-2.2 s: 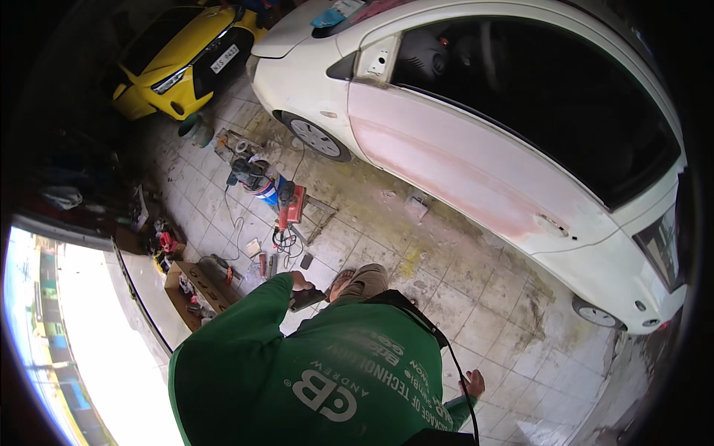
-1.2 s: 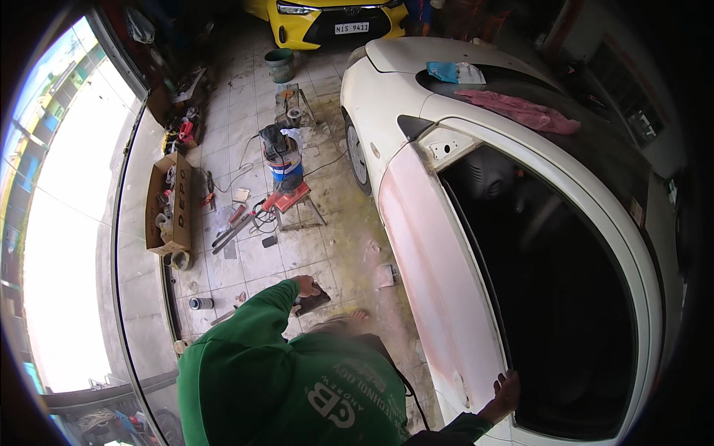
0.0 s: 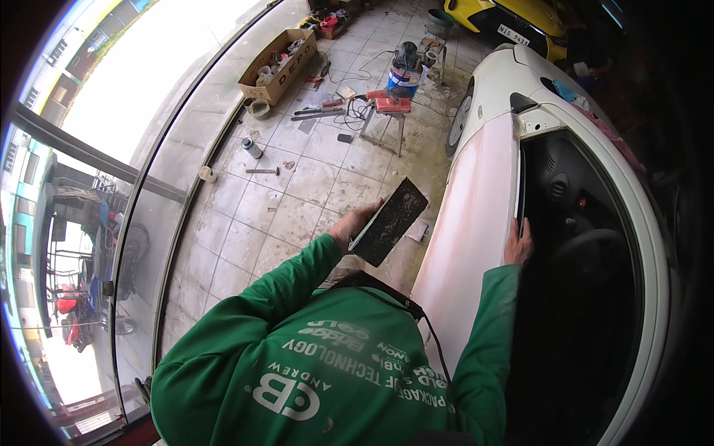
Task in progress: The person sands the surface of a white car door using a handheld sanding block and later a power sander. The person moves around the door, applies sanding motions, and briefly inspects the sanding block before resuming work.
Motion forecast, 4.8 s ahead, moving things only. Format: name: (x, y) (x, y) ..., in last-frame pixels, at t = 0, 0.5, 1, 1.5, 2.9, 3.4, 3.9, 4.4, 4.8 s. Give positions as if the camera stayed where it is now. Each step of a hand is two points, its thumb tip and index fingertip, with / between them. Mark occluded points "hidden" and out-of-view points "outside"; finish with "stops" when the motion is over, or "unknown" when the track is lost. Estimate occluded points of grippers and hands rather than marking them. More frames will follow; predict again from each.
black rectangular sanding block: (388, 222) (383, 173) (392, 133) (400, 126) (392, 119) stops
left hand: (377, 199)/(392, 209) (372, 163)/(387, 169) (389, 117)/(402, 131) (399, 111)/(411, 123) (392, 104)/(404, 117) stops
right hand: (515, 219)/(526, 217) (413, 153)/(423, 138) (417, 119)/(425, 109) (426, 116)/(434, 106) (416, 104)/(429, 101) (414, 106)/(423, 103) (419, 106)/(428, 102) stops

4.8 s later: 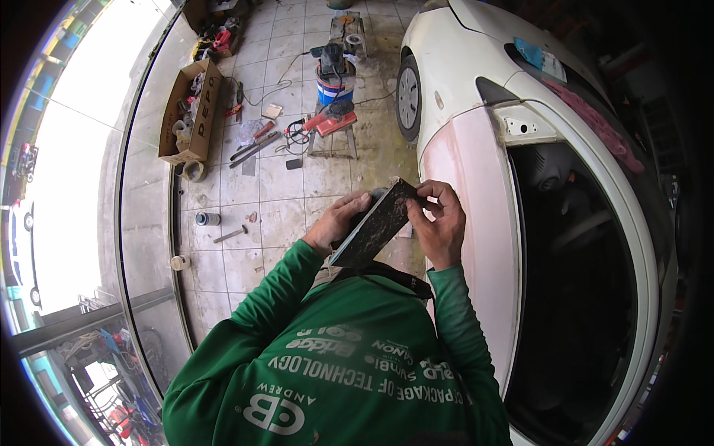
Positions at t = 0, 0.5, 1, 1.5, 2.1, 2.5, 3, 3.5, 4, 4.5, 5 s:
left hand: (367, 194)/(384, 196) (367, 194)/(385, 196) (368, 199)/(384, 198) (364, 199)/(383, 202) (370, 193)/(387, 196) (370, 193)/(387, 198) (370, 195)/(385, 198) (366, 195)/(381, 198) (356, 191)/(376, 196) (356, 195)/(375, 195) (351, 202)/(369, 199)
right hand: (410, 201)/(421, 193) (414, 200)/(421, 191) (414, 202)/(424, 191) (408, 205)/(422, 189) (410, 206)/(425, 189) (408, 205)/(425, 190) (408, 205)/(423, 189) (406, 203)/(421, 189) (391, 220)/(414, 179) (385, 227)/(413, 183) (379, 232)/(405, 188)

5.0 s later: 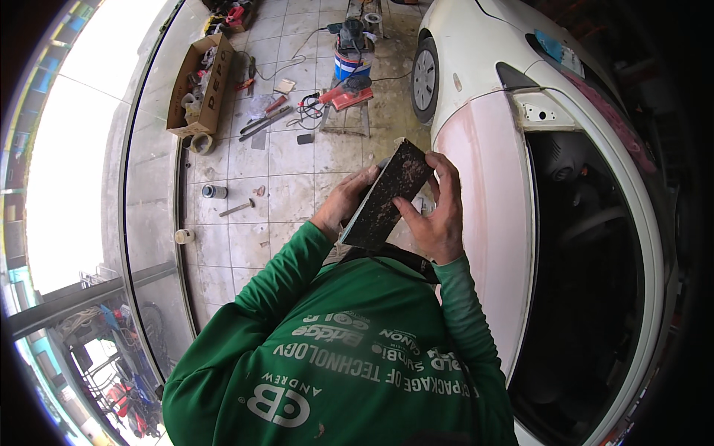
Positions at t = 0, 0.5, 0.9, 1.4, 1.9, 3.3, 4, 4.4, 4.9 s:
black rectangular sanding block: (386, 195) (400, 212) (413, 251) (420, 301) (408, 295) (416, 291) (406, 294) (406, 298) (409, 299)
left hand: (372, 170)/(390, 169) (387, 181)/(405, 185) (402, 224)/(417, 226) (403, 278)/(419, 272) (393, 270)/(410, 262) (396, 266)/(411, 258) (390, 270)/(408, 263) (391, 274)/(407, 262) (394, 276)/(408, 265)
right hand: (401, 201)/(430, 157) (414, 219)/(447, 176) (435, 260)/(464, 224) (431, 309)/(465, 279) (423, 302)/(453, 266) (430, 299)/(461, 267) (416, 314)/(451, 267) stops

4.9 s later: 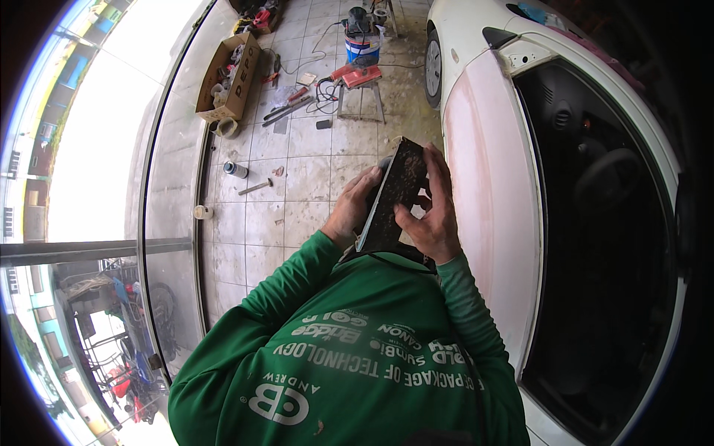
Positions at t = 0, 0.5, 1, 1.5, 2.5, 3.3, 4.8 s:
black rectangular sanding block: (392, 196) (392, 195) (392, 195) (393, 198) (381, 200) (369, 197) (472, 138)
left hand: (375, 169)/(392, 169) (377, 170)/(393, 166) (375, 169)/(392, 167) (376, 169)/(393, 167) (366, 174)/(381, 170) (345, 181)/(360, 180) (465, 130)/(462, 134)
right hand: (399, 206)/(428, 149) (405, 204)/(429, 147) (401, 204)/(428, 148) (402, 207)/(430, 150) (388, 221)/(419, 154) (441, 224)/(442, 200) (527, 109)/(541, 118)

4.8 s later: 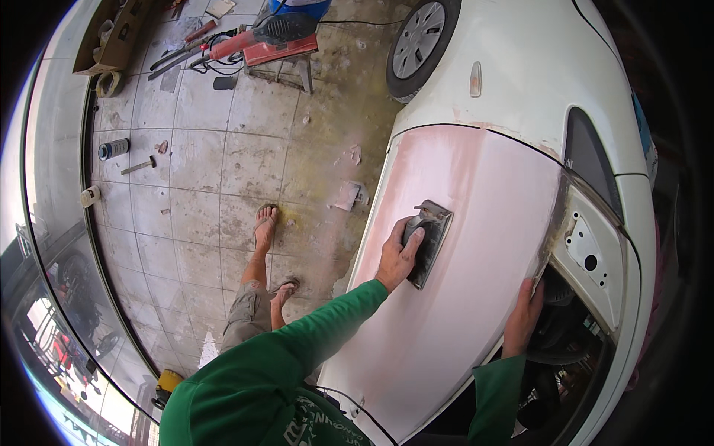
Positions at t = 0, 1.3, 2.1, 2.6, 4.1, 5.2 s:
black rectangular sanding block: (425, 243) (403, 159) (413, 265) (400, 299) (372, 337) (395, 316)
left hand: (420, 229)/(414, 218) (398, 144)/(389, 144) (408, 258)/(403, 248) (397, 289)/(395, 277) (368, 332)/(365, 325) (392, 312)/(388, 300)
right hand: (529, 279)/(537, 271) (527, 282)/(542, 274) (534, 292)/(545, 287) (538, 275)/(544, 265) (556, 221)/(564, 197) (537, 243)/(545, 228)

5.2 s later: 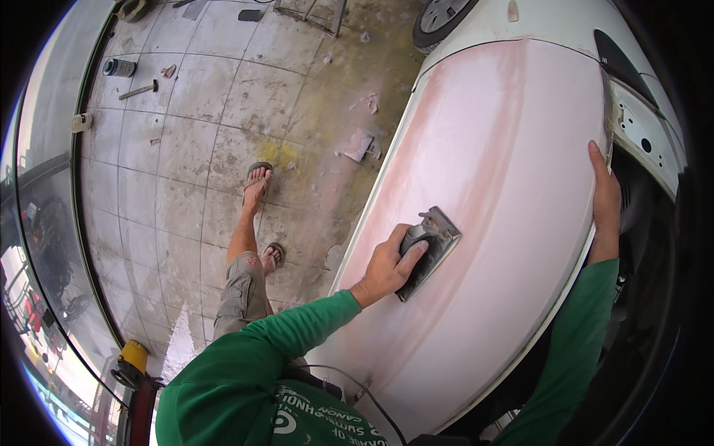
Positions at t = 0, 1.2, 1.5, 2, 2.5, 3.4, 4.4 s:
black rectangular sanding block: (425, 253) (457, 185) (427, 105) (434, 93) (433, 113) (447, 223) (121, 314)
left hand: (424, 244)/(416, 232) (458, 176)/(447, 174) (424, 84)/(415, 94) (429, 71)/(417, 79) (427, 90)/(417, 99) (445, 212)/(434, 208) (119, 297)/(112, 297)
right hand: (593, 142)/(589, 150) (590, 192)/(594, 197) (592, 180)/(595, 188) (591, 176)/(594, 184) (592, 183)/(597, 193) (592, 183)/(593, 190) unknown

